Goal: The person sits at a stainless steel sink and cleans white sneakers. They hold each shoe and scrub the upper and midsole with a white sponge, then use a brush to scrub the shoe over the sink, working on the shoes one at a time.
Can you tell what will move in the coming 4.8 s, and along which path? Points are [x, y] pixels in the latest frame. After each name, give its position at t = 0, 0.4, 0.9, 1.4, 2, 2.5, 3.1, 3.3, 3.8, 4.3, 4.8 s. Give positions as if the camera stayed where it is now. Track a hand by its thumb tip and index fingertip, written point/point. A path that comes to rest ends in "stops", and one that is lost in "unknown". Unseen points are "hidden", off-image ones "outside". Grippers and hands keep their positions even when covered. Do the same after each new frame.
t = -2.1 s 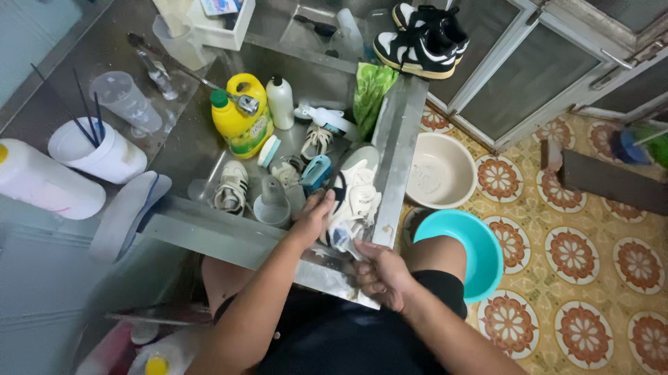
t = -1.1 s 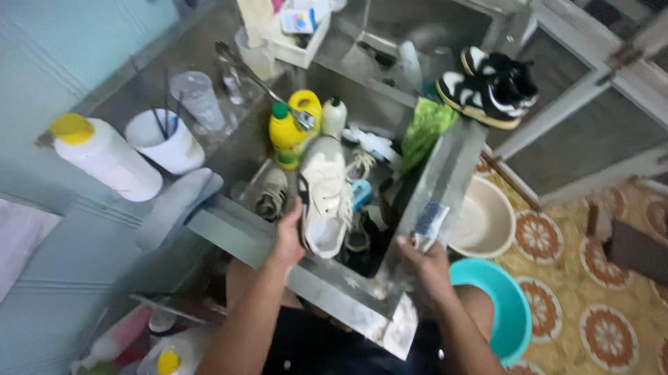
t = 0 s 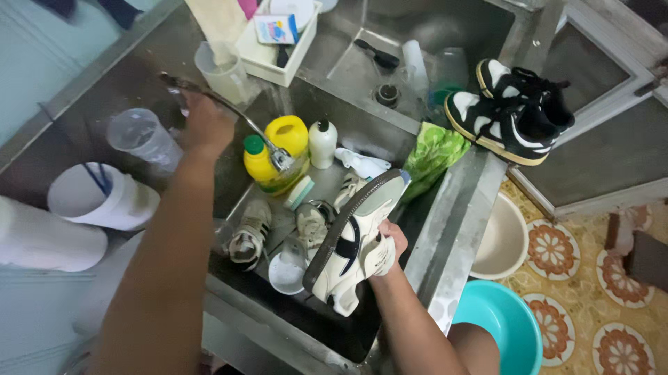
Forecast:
white sneaker with navy stripes and grey toe: [355, 242] [352, 237] [355, 241] [357, 248] [359, 249] [371, 247] [370, 246] [369, 246] [371, 247] [355, 237] [346, 234]
white scrub brush with blue bristles: [403, 187] [403, 187] [402, 178] [398, 180] [398, 180] [414, 178] [413, 182] [415, 183] [412, 179] [399, 191] [393, 193]
left hand: [230, 106]/[205, 76] [223, 97]/[214, 90] [275, 184]/[263, 165] [315, 190]/[329, 179] [318, 190]/[334, 178] [366, 225]/[384, 176] [366, 226]/[377, 176] [358, 228]/[375, 178] [359, 228]/[370, 174] [347, 206]/[341, 175] [324, 204]/[329, 177]
right hand: [384, 225]/[363, 207] [385, 221]/[365, 209] [387, 228]/[365, 204] [388, 237]/[354, 205] [389, 238]/[355, 209] [396, 242]/[369, 211] [394, 242]/[371, 210] [393, 239]/[371, 206] [391, 240]/[372, 205] [370, 229]/[360, 199] [356, 226]/[355, 208]

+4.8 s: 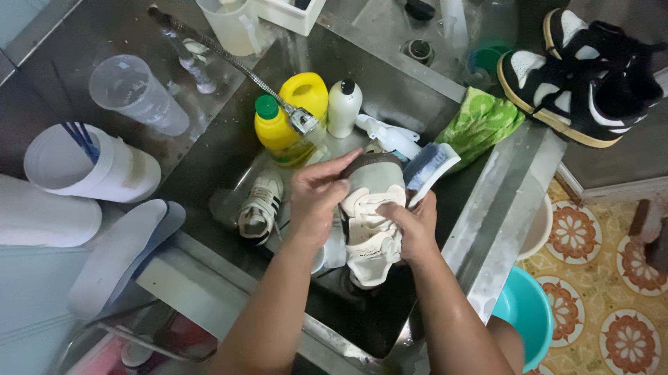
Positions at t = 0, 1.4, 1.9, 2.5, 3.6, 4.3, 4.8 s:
white sneaker with navy stripes and grey toe: [373, 219] [373, 219] [372, 223] [356, 205] [369, 205] [366, 212] [351, 217]
white scrub brush with blue bristles: [429, 174] [428, 175] [423, 173] [378, 152] [420, 138] [385, 147] [357, 173]
left hand: [349, 185]/[357, 153] [366, 190]/[366, 156] [352, 181]/[362, 152] [323, 158]/[331, 145] [349, 153]/[361, 145] [348, 152]/[359, 157] [344, 155]/[356, 155]
right hand: [383, 210]/[382, 189] [381, 212]/[383, 187] [383, 207]/[381, 183] [355, 179]/[355, 178] [404, 144]/[395, 146] [381, 170]/[386, 145] [371, 181]/[369, 158]

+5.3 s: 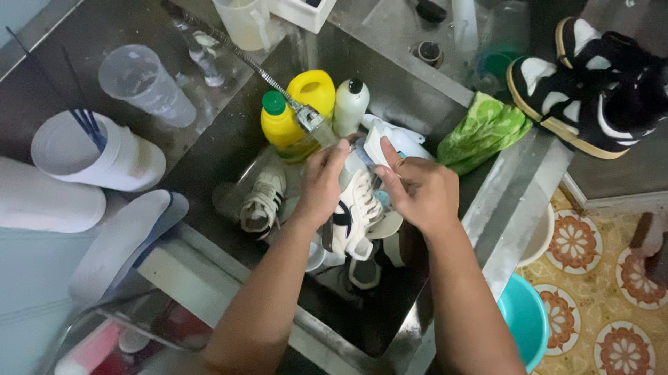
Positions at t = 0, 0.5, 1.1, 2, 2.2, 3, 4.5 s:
white sneaker with navy stripes and grey toe: [355, 208] [355, 215] [367, 228] [384, 239] [379, 241] [388, 236] [398, 253]
white scrub brush with blue bristles: [378, 151] [375, 158] [404, 166] [428, 168] [416, 182] [489, 178] [493, 189]
left hand: [342, 146]/[358, 150] [348, 145]/[363, 161] [364, 162]/[371, 170] [385, 176]/[395, 189] [383, 178]/[402, 182] [395, 176]/[409, 179] [403, 189]/[399, 216]
right hand: [376, 176]/[380, 149] [381, 175]/[387, 149] [412, 148]/[415, 154] [440, 149]/[446, 167] [439, 153]/[445, 171] [534, 155]/[496, 183] [532, 160]/[493, 193]

